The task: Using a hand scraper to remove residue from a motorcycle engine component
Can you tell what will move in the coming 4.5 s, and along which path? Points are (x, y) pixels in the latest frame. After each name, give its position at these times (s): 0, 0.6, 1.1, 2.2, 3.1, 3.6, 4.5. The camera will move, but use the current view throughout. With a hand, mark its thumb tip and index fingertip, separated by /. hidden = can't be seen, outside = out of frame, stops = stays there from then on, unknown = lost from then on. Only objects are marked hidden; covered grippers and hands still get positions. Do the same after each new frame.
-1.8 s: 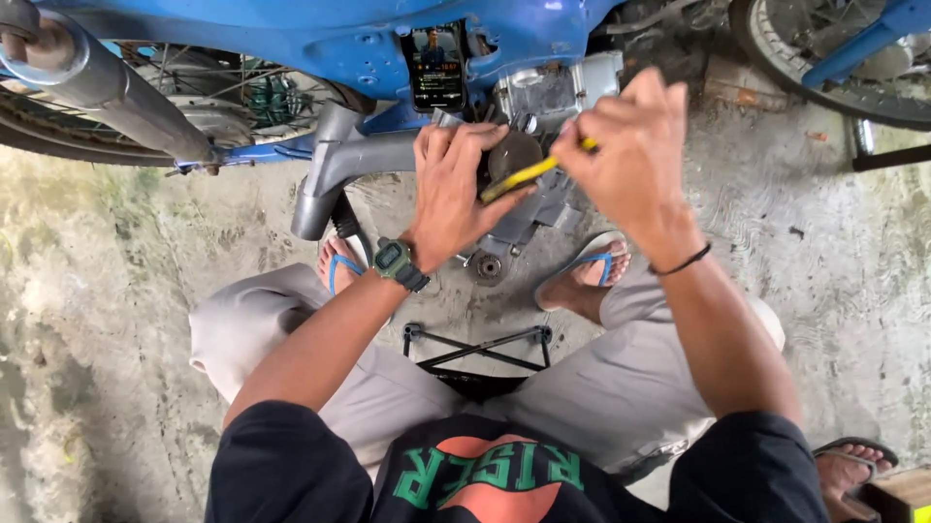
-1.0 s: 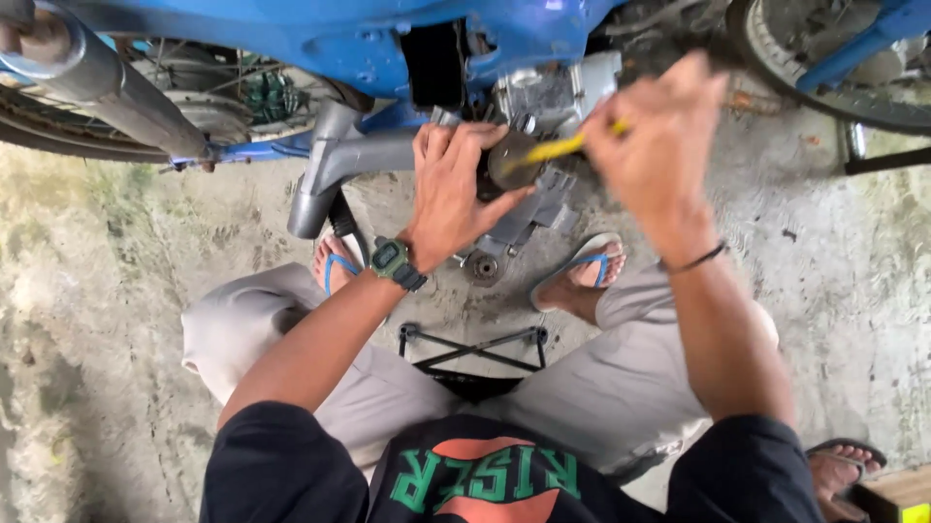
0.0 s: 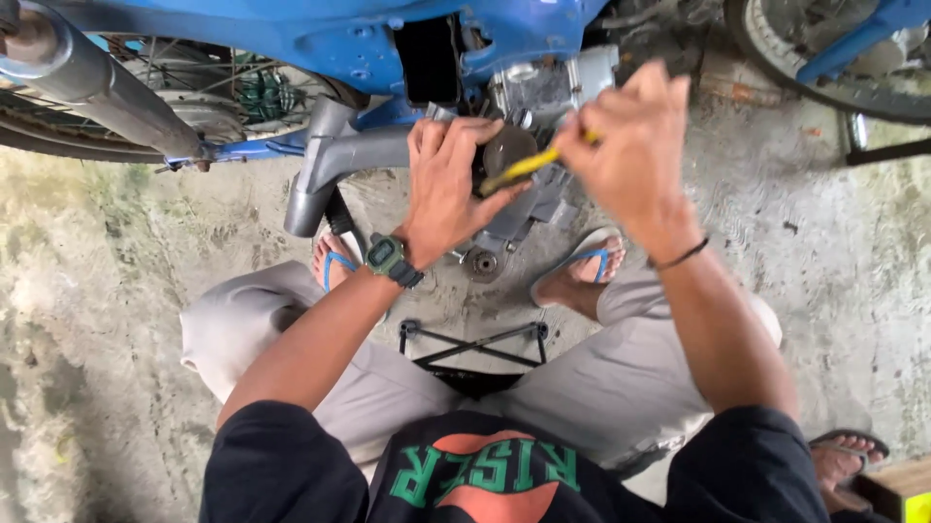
yellow-handled wire brush: (544, 158) (565, 133) (548, 147) (553, 153) (574, 132) (562, 141) (544, 149)
left hand: (533, 184)/(496, 126) (529, 189)/(497, 124) (510, 209)/(497, 114) (398, 92)/(426, 50) (526, 189)/(509, 119) stops
right hand: (577, 104)/(597, 129) (596, 89)/(615, 118) (583, 95)/(600, 120) (586, 105)/(610, 141) (609, 87)/(621, 115) (592, 96)/(611, 123) (579, 97)/(593, 130)

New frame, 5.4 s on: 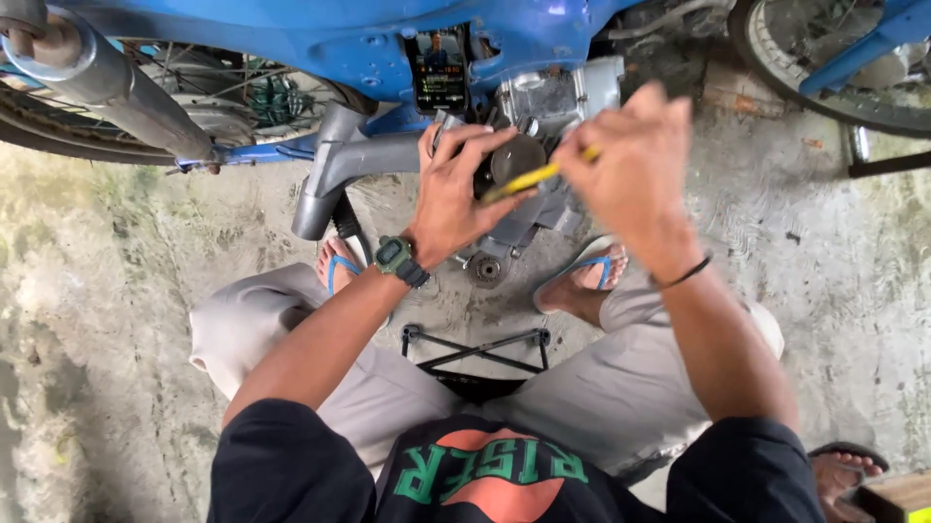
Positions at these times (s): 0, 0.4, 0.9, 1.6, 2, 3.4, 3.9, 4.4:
yellow-handled wire brush: (543, 173) (574, 136) (551, 159) (587, 127) (571, 151) (575, 133) (554, 146) (557, 153)
right hand: (576, 123)/(589, 142) (597, 101)/(612, 123) (585, 109)/(599, 134) (626, 89)/(633, 115) (610, 101)/(625, 129) (596, 88)/(609, 112) (580, 100)/(602, 133) (586, 101)/(603, 125)

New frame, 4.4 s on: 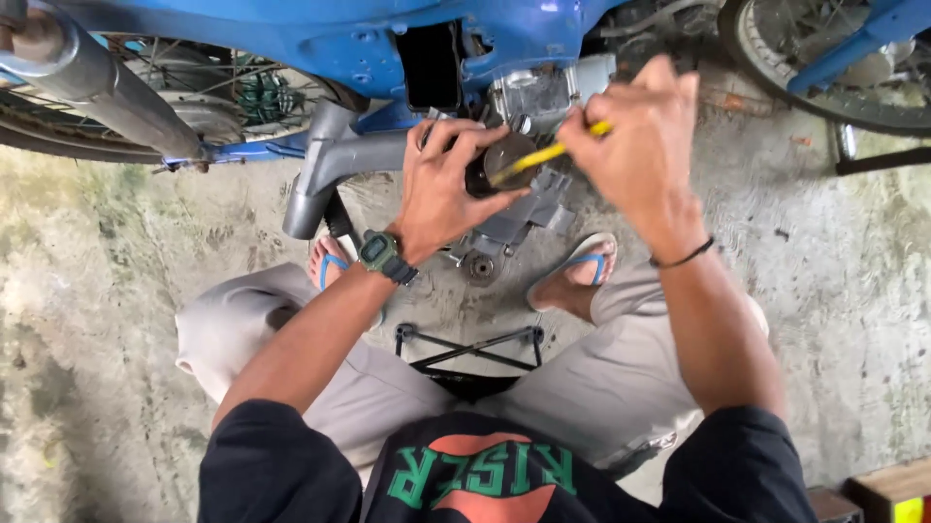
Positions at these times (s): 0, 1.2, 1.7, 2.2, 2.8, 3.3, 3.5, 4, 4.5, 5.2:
yellow-handled wire brush: (550, 151) (577, 137) (577, 150) (576, 159) (564, 168) (592, 138) (578, 150) (593, 133) (582, 142) (575, 140)
left hand: (527, 194)/(501, 126) (519, 193)/(507, 126) (524, 196)/(518, 128) (523, 204)/(520, 127) (521, 199)/(520, 131) (522, 204)/(515, 134) (529, 199)/(514, 142) (537, 198)/(495, 150) (530, 185)/(498, 143) (533, 190)/(507, 137)
right hand: (578, 99)/(595, 123) (606, 96)/(628, 139) (606, 110)/(627, 149) (604, 115)/(620, 146) (589, 118)/(607, 140) (618, 95)/(628, 119) (616, 106)/(633, 141) (608, 101)/(652, 137) (586, 113)/(628, 140) (560, 159)/(580, 165)

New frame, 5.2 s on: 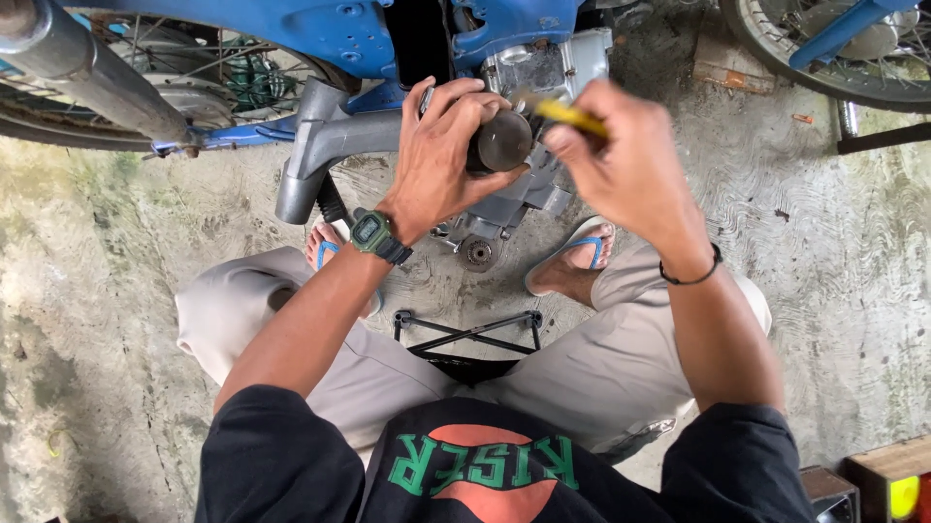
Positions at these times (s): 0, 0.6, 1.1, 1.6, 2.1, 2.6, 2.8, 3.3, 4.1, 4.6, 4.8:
yellow-handled wire brush: (567, 115) (553, 58) (551, 124) (547, 162) (551, 164) (561, 151) (560, 154) (561, 148) (572, 150) (577, 148) (573, 162)
left hand: (527, 170)/(499, 115) (534, 175)/(499, 91) (528, 175)/(491, 110) (517, 166)/(511, 98) (519, 170)/(510, 100) (517, 168)/(508, 101) (517, 167)/(509, 101) (519, 165)/(512, 101) (505, 178)/(512, 101) stops
right hand: (551, 134)/(573, 142) (525, 92)/(559, 83) (551, 117)/(571, 133) (517, 166)/(546, 176) (523, 157)/(549, 168) (525, 148)/(547, 157) (522, 150)/(544, 160) (518, 152)/(535, 148) (529, 145)/(542, 152) (533, 145)/(550, 153) (527, 155)/(542, 156)

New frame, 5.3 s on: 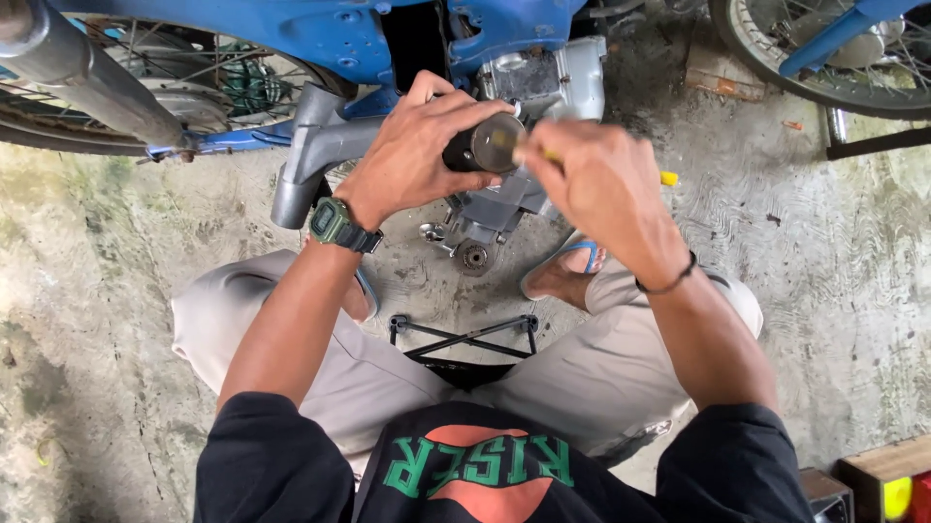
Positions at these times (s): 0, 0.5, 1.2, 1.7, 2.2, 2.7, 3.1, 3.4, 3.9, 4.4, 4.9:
yellow-handled wire brush: (567, 157) (557, 152) (557, 144) (548, 122) (546, 110) (548, 116) (555, 107) (551, 109) (561, 100) (557, 98) (554, 110)
right hand: (521, 155)/(537, 162) (511, 153)/(525, 162) (508, 144)/(527, 147) (488, 141)/(506, 138) (491, 137)/(495, 133) (492, 128)/(503, 130) (486, 136)/(501, 133) (488, 135)/(517, 133) (503, 120)/(519, 121) (497, 123)/(511, 126) (492, 135)/(506, 132)

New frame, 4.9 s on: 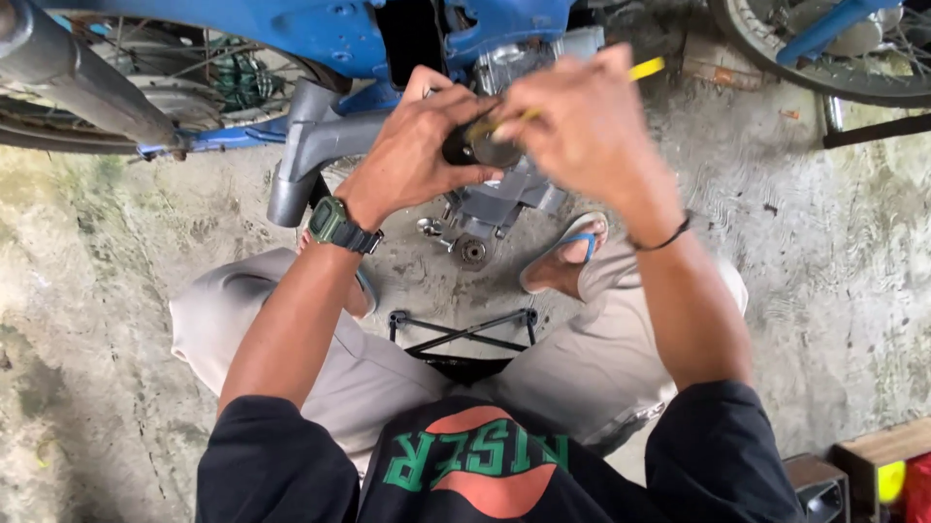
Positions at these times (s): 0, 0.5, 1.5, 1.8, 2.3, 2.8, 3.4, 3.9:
yellow-handled wire brush: (553, 106) (547, 115) (558, 118) (566, 118) (581, 120) (574, 124) (569, 137) (564, 142)
left hand: (500, 185)/(498, 107) (498, 187)/(499, 106) (498, 185)/(499, 99) (498, 186)/(502, 97) (501, 188)/(505, 99) (504, 180)/(503, 97) (394, 76)/(415, 29) (375, 75)/(407, 17)
right hand: (490, 133)/(504, 129) (489, 144)/(504, 139) (503, 143)/(523, 140) (513, 137)/(524, 148) (531, 134)/(543, 144) (520, 135)/(538, 142) (518, 161)/(528, 163) (518, 160)/(528, 160)

